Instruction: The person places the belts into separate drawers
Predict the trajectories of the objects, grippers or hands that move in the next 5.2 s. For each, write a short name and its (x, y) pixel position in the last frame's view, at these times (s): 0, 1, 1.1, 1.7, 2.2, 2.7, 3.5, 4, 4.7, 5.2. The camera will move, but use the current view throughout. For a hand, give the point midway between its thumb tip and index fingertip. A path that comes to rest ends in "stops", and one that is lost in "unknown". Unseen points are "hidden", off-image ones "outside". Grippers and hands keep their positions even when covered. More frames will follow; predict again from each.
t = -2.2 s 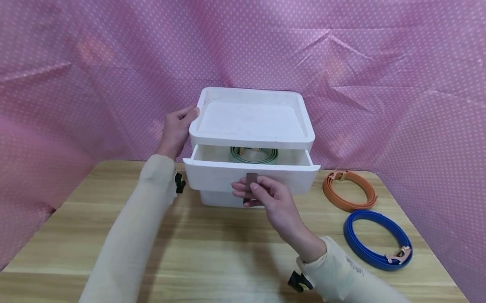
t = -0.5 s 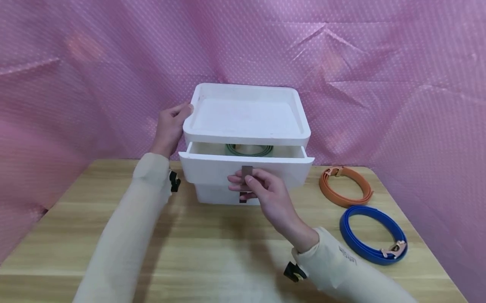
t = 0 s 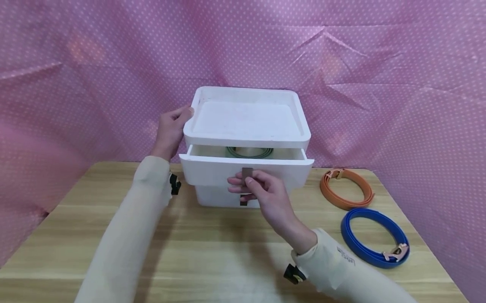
white top drawer with brown tab: (247, 171) (247, 169) (246, 169) (246, 167) (245, 165) (245, 164) (246, 163) (246, 160) (246, 157) (246, 156)
right hand: (237, 177) (236, 175) (236, 174) (236, 171) (236, 171) (236, 168) (237, 166) (237, 164) stops

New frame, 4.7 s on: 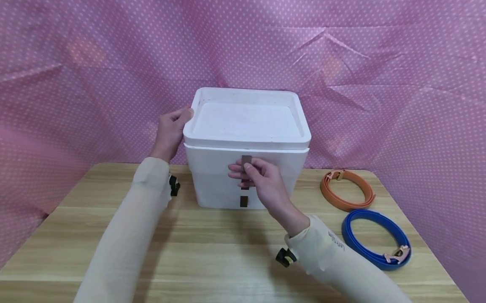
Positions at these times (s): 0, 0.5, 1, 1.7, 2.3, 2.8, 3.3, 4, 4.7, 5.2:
right hand: (236, 164) (236, 163) (237, 163) (237, 163) (243, 179) (242, 195) stops

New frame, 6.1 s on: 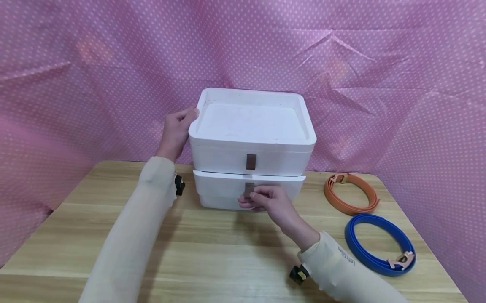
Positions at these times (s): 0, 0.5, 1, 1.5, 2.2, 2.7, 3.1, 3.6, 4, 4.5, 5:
white middle drawer with brown tab: (249, 187) (249, 188) (249, 189) (249, 191) (249, 193) (249, 195) (249, 195) (249, 196) (250, 199) stops
right hand: (243, 195) (243, 197) (244, 200) (243, 202) (244, 204) (244, 206) (244, 209) (244, 210) (245, 213) (245, 215) (244, 217)

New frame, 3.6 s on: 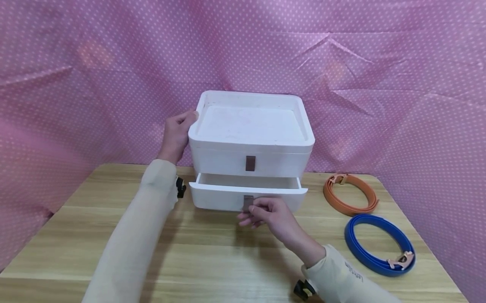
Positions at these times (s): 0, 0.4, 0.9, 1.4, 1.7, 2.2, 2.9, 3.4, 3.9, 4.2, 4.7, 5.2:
white middle drawer with brown tab: (248, 197) (249, 199) (248, 200) (248, 202) (248, 205) (248, 205) (249, 206) (248, 208) (247, 211) stops
right hand: (243, 211) (244, 214) (244, 216) (243, 218) (243, 220) (242, 221) (243, 225) (242, 226) (241, 230) stops

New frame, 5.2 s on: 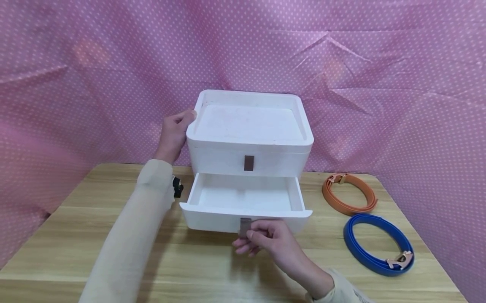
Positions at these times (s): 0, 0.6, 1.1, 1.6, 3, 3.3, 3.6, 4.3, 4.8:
white middle drawer with brown tab: (246, 215) (246, 217) (247, 218) (246, 219) (246, 224) stops
right hand: (239, 235) (240, 240) (241, 243) (240, 244) (240, 251) (239, 251) (244, 251) (333, 236) (349, 251)

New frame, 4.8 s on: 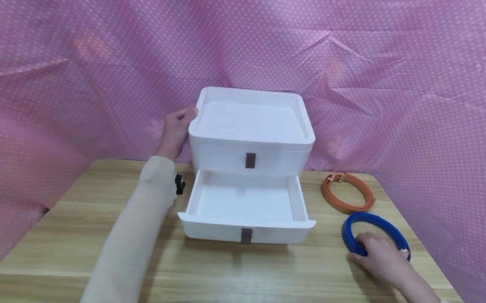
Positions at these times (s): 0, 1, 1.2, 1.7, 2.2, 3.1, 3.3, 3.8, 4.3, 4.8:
coiled blue belt: (375, 237) (375, 218) (365, 208) (334, 196) (324, 195) (280, 197) (275, 201) (266, 200) (261, 195) (257, 193)
right hand: (346, 248) (368, 238) (362, 228) (344, 221) (317, 214) (273, 218) (272, 221) (268, 216) (262, 210) (256, 210)

